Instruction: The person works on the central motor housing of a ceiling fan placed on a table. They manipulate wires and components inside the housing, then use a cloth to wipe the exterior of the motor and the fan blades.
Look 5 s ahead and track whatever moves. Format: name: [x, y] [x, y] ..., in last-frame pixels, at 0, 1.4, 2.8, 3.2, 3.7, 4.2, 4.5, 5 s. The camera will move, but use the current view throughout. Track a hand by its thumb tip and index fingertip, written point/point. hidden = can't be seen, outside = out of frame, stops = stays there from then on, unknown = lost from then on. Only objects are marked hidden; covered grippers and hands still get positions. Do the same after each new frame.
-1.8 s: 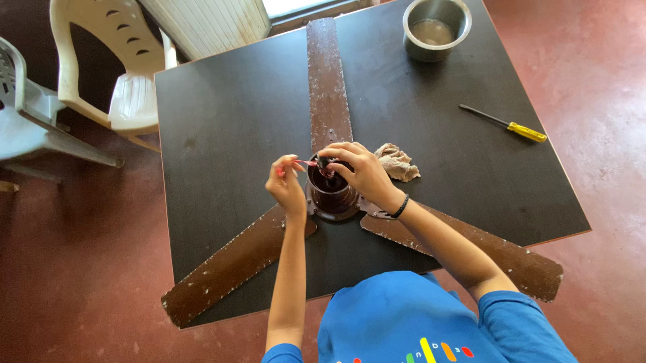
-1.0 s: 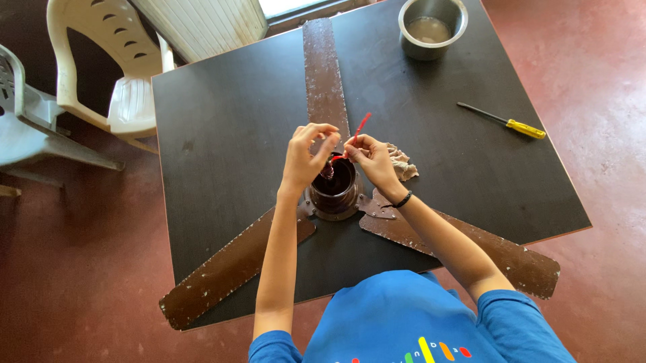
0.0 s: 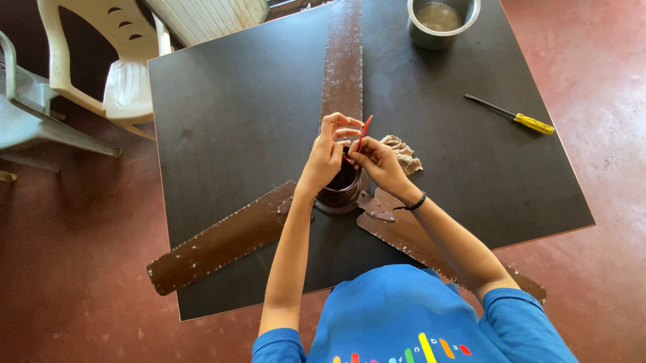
red tape strip: [360, 137] [316, 148] [343, 171] [355, 144] [423, 132] [421, 168] [424, 175] [424, 175]
left hand: [338, 144]/[347, 117] [290, 143]/[303, 140] [340, 162]/[332, 136] [340, 162]/[327, 127] [341, 162]/[328, 135] [332, 165]/[328, 151] [326, 167]/[324, 150] [317, 162]/[320, 155]
right hand: [353, 155]/[351, 153] [322, 162]/[319, 135] [327, 153]/[322, 150] [364, 81]/[361, 77] [415, 123]/[420, 116] [420, 161]/[431, 144] [399, 144]/[399, 130] [343, 160]/[337, 149]

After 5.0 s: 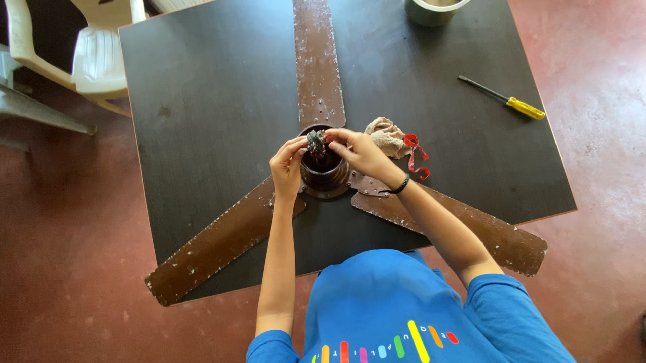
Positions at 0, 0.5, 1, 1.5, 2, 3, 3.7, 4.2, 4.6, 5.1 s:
twisted red and black wire: hidden [324, 152] [332, 149] [328, 154] [319, 105] [318, 112] [364, 163] [322, 166] [285, 112] [326, 95]
left hand: [304, 147]/[307, 139] [299, 136]/[297, 127] [322, 159]/[312, 136] [322, 156]/[314, 127] [327, 155]/[309, 122] [322, 156]/[298, 126] [324, 154]/[315, 136] [310, 160]/[307, 135] [327, 162]/[311, 140] [310, 156]/[311, 142]
right hand: [331, 145]/[325, 133] [326, 152]/[324, 141] [335, 153]/[336, 148] [327, 166]/[325, 160] [316, 115]/[316, 110] [342, 99]/[339, 98] [388, 129]/[381, 129] [325, 152]/[318, 145] [301, 85]/[307, 79] [363, 58]/[367, 53]

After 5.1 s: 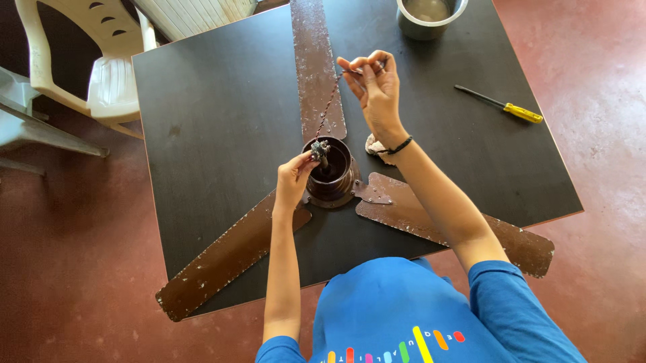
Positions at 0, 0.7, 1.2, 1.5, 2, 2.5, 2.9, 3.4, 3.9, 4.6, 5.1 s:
brown three-blade ceiling fan: [330, 175] [331, 177] [334, 175] [335, 176] [339, 175] [349, 173] [350, 170] [349, 168] [351, 171] [350, 172] [346, 174]
twisted red and black wire: [329, 103] [339, 142] [343, 142] [339, 144] [337, 146] [342, 147] [340, 147] [340, 143] [342, 146] [342, 146] [340, 140]
left hand: [315, 163]/[315, 150] [315, 138]/[304, 129] [331, 157]/[313, 150] [328, 155]/[313, 148] [329, 153]/[315, 150] [335, 153]/[325, 154] [332, 150]/[323, 153] [331, 147]/[322, 148] [332, 147]/[322, 145] [330, 152]/[320, 150] [330, 155]/[317, 153]
right hand: [363, 67]/[367, 62] [341, 149]/[337, 138] [342, 147]/[342, 141] [344, 147]/[343, 143] [345, 151]/[344, 147] [350, 151]/[348, 147] [349, 151]/[347, 146] [349, 148]/[346, 144] [352, 152]/[349, 148] [353, 152]/[350, 148] [348, 141]/[346, 138]

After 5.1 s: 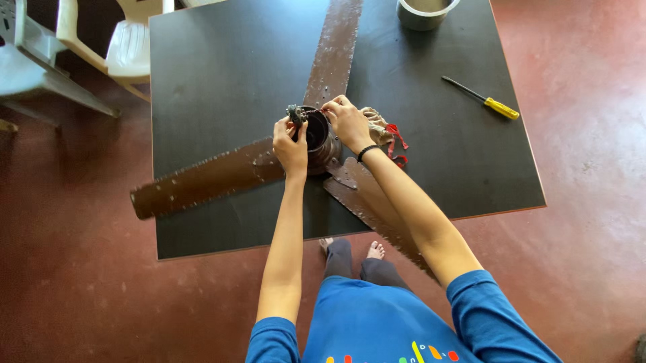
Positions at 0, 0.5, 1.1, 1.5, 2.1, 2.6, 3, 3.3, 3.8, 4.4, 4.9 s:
brown three-blade ceiling fan: [319, 142] [309, 138] [305, 136] [308, 139] [304, 141] [304, 142] [302, 139] [300, 139] [301, 139] [302, 138] [309, 125]
twisted red and black wire: [317, 110] [296, 85] [287, 97] [302, 97] [326, 96] [303, 95] [286, 94] [299, 68] [291, 142] [289, 131] [302, 137]
left hand: [304, 121]/[293, 117] [304, 117]/[287, 94] [288, 107]/[289, 102] [289, 100]/[291, 96] [290, 111]/[293, 101] [289, 104]/[291, 101] [277, 92]/[286, 97] [275, 97]/[283, 100] [285, 101]/[281, 116] [290, 127]/[295, 130] [306, 139]/[315, 136]
right hand: [324, 111]/[324, 109] [301, 82]/[297, 77] [310, 78]/[305, 69] [307, 108]/[306, 94] [305, 114]/[308, 106] [301, 118]/[305, 108] [301, 113]/[305, 101] [302, 110]/[306, 100] [302, 109]/[305, 99] [301, 107]/[306, 99] [322, 140]/[322, 134]

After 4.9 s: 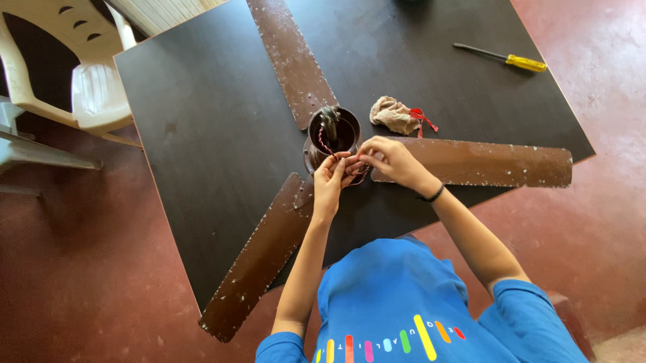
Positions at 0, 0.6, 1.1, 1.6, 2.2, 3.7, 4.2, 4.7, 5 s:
twisted red and black wire: [338, 158] [372, 150] [373, 146] [375, 139] [376, 132] [375, 127] stops
left hand: [341, 159]/[349, 154] [359, 161]/[374, 160] [401, 147]/[399, 142] [413, 135]/[412, 131] [403, 131]/[404, 131] [401, 133]/[396, 134] [409, 136]/[408, 137] [402, 137]/[394, 135] [408, 134]/[407, 132]
right hand: [362, 157]/[360, 151] [395, 157]/[393, 150] [416, 145]/[416, 140] [419, 140]/[416, 138] [418, 134]/[418, 130] [417, 140]/[414, 130] [418, 122]/[416, 120] [417, 123]/[414, 119] [412, 126]/[409, 124]

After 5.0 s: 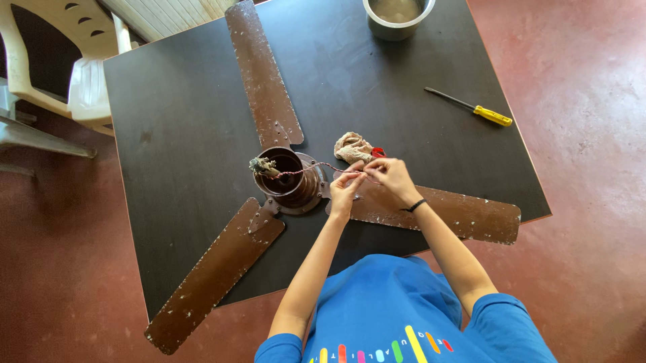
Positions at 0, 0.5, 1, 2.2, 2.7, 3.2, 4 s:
twisted red and black wire: [329, 165] [331, 164] [326, 168] [326, 176] [329, 171] [322, 178] [326, 173]
left hand: [363, 177]/[363, 175] [358, 170]/[360, 169] [353, 171]/[352, 167] [358, 172]/[360, 167] [356, 175]/[356, 170] [350, 171]/[343, 165] [350, 173]/[346, 169]

